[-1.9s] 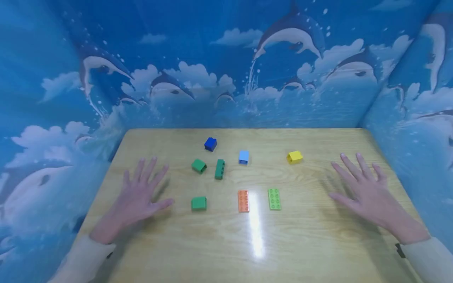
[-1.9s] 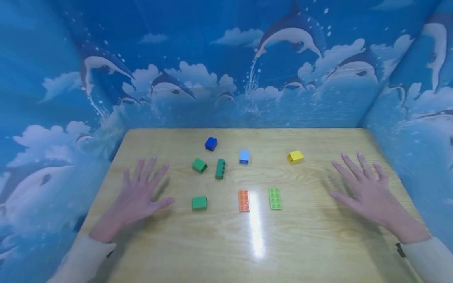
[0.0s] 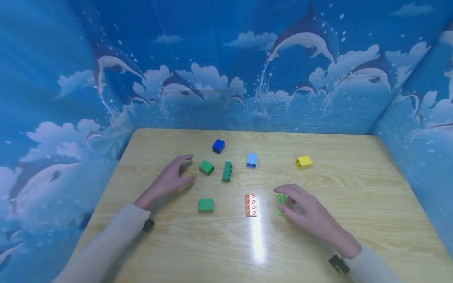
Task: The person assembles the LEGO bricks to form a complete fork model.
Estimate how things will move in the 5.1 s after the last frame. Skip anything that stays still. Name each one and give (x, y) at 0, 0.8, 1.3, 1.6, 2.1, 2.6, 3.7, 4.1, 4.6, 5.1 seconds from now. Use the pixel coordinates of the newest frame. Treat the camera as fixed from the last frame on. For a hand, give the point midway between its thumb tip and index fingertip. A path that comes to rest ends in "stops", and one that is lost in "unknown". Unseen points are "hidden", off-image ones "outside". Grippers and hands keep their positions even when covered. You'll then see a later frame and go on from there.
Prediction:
green square LEGO brick: (207, 167) (207, 167) (206, 168) (202, 169) (194, 169) (188, 175) (187, 178) stops
green square LEGO brick: (206, 205) (206, 205) (206, 205) (202, 207) (202, 210) (197, 202) (188, 171) stops
left hand: (193, 166) (206, 166) (204, 168) (201, 169) (194, 170) (190, 176) (186, 176) stops
right hand: (276, 199) (221, 209) (199, 210) (196, 211) (199, 213) (195, 203) (186, 172) stops

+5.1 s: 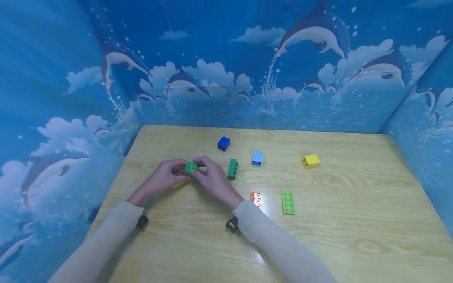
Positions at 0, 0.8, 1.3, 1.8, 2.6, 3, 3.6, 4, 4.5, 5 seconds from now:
orange flat LEGO plate: (256, 201) (256, 201) (256, 201) (256, 201) (256, 201) (256, 201) (258, 206) (250, 207) (245, 209) (246, 210)
lime green flat LEGO plate: (288, 203) (288, 203) (288, 203) (288, 203) (288, 203) (288, 203) (289, 202) (288, 204) (283, 207) (276, 210)
left hand: (191, 173) (192, 172) (185, 171) (183, 178) (228, 201) (246, 208) (259, 210) (252, 210) (240, 209) (238, 210)
right hand: (191, 167) (191, 167) (202, 164) (229, 163) (277, 187) (288, 196) (289, 204) (290, 208) (288, 209) (282, 213)

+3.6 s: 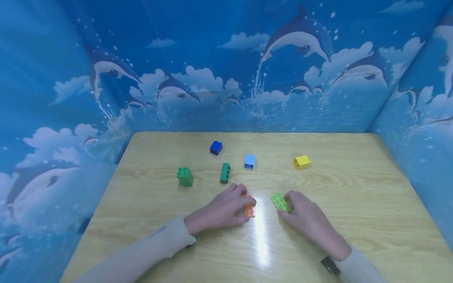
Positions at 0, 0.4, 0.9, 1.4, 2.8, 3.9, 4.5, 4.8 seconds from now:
orange flat LEGO plate: (249, 208) (242, 210) stops
lime green flat LEGO plate: (281, 203) (279, 205) (275, 208) (268, 211) (260, 212) stops
left hand: (251, 212) (245, 212) (233, 212) (231, 213) stops
right hand: (281, 205) (282, 209) (280, 210) (274, 214) (266, 214) (291, 176) (309, 155) (305, 157)

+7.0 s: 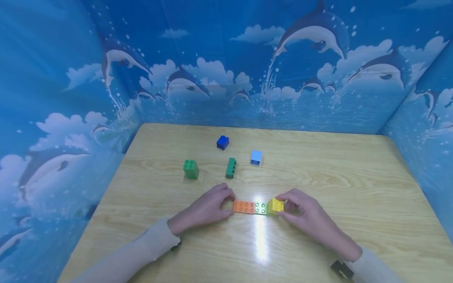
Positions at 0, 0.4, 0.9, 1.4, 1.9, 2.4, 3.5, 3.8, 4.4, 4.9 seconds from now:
right hand: (278, 208) (277, 209) (275, 209) (273, 209) (272, 209) (271, 208) (276, 174) (272, 165) (262, 152) (259, 158)

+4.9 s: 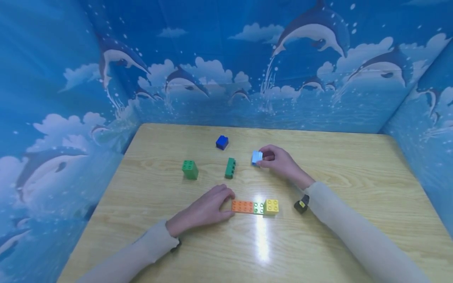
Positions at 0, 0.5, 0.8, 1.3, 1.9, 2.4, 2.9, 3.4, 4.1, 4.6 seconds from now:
light blue square LEGO brick: (257, 158) (261, 160) (263, 163) (264, 171) (259, 190) (257, 203) stops
left hand: (234, 207) (234, 208) (234, 208) (234, 206) (234, 207) (234, 206) (235, 208) (235, 209) (231, 189) (224, 149)
right hand: (258, 158) (263, 157) (264, 161) (265, 170) (259, 191) (256, 204) stops

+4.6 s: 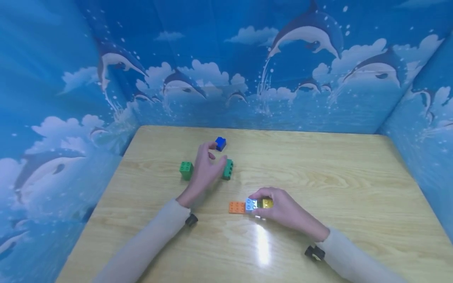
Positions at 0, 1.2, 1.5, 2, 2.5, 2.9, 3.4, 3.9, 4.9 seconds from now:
dark blue square LEGO brick: (220, 144) (220, 142) (220, 142) (219, 143) (223, 143) (227, 149) (228, 168) (230, 190) (232, 204)
left hand: (221, 150) (220, 140) (220, 140) (218, 139) (221, 139) (224, 146) (229, 165) (231, 189) (235, 205)

